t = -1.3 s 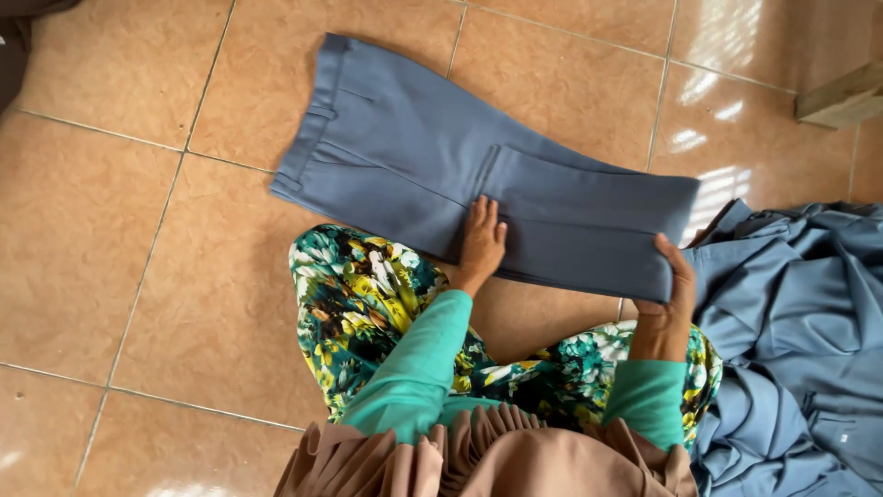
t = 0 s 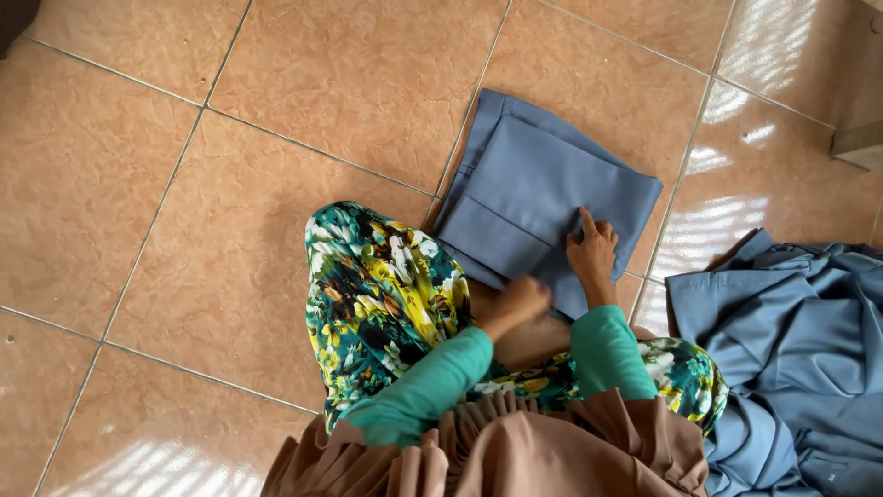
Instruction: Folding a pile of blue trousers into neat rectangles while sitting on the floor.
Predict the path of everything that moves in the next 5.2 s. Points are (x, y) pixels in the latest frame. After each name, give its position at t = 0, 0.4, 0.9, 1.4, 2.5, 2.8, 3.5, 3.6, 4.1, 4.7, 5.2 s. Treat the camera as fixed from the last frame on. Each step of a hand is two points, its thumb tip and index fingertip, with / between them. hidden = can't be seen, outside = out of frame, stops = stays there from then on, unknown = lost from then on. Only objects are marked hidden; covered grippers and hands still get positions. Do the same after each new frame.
blue trousers: (545, 196) (551, 200) (540, 199) (530, 205) (528, 210) (532, 211) (482, 209) (498, 208) (530, 180) (528, 189) (528, 189)
left hand: (551, 287)/(553, 297) (480, 192)/(472, 185) (541, 226)/(546, 198) (551, 193)/(553, 164) (463, 198)/(443, 167) (466, 208)/(435, 194) (516, 183)/(468, 168) (560, 168)/(499, 155) (524, 241)/(521, 266) (481, 209)/(477, 188) (492, 183)/(494, 156)
right hand: (572, 236)/(584, 210) (586, 248)/(592, 231) (557, 224)/(566, 206) (555, 195)/(574, 173) (586, 207)/(617, 185) (496, 298)/(534, 244) (529, 289)/(535, 287) (545, 279)/(553, 254) (572, 261)/(577, 249) (601, 254)/(613, 245) (559, 220)/(583, 202)

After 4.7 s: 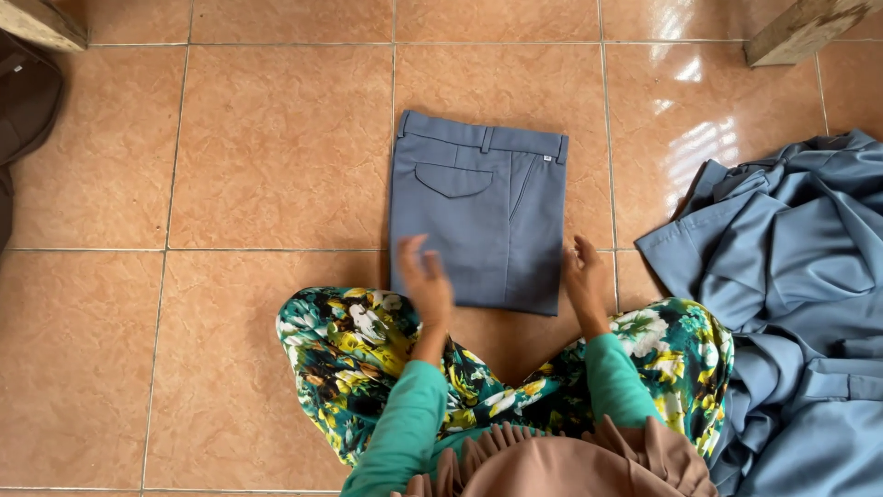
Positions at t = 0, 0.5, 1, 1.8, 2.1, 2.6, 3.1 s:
blue trousers: (479, 214) (479, 214) (479, 214) (474, 226) (474, 227) (340, 176) (194, 366)
left hand: (431, 252)/(419, 236) (439, 221)/(432, 197) (448, 242)/(438, 233) (503, 296)/(482, 308) (492, 295)/(471, 301) (266, 265)/(265, 251) (223, 449)/(211, 454)
right hand: (564, 249)/(574, 235) (513, 231)/(530, 207) (542, 241)/(557, 217) (532, 219)/(545, 224) (543, 191)/(553, 194) (372, 108)/(379, 81) (239, 317)/(261, 278)

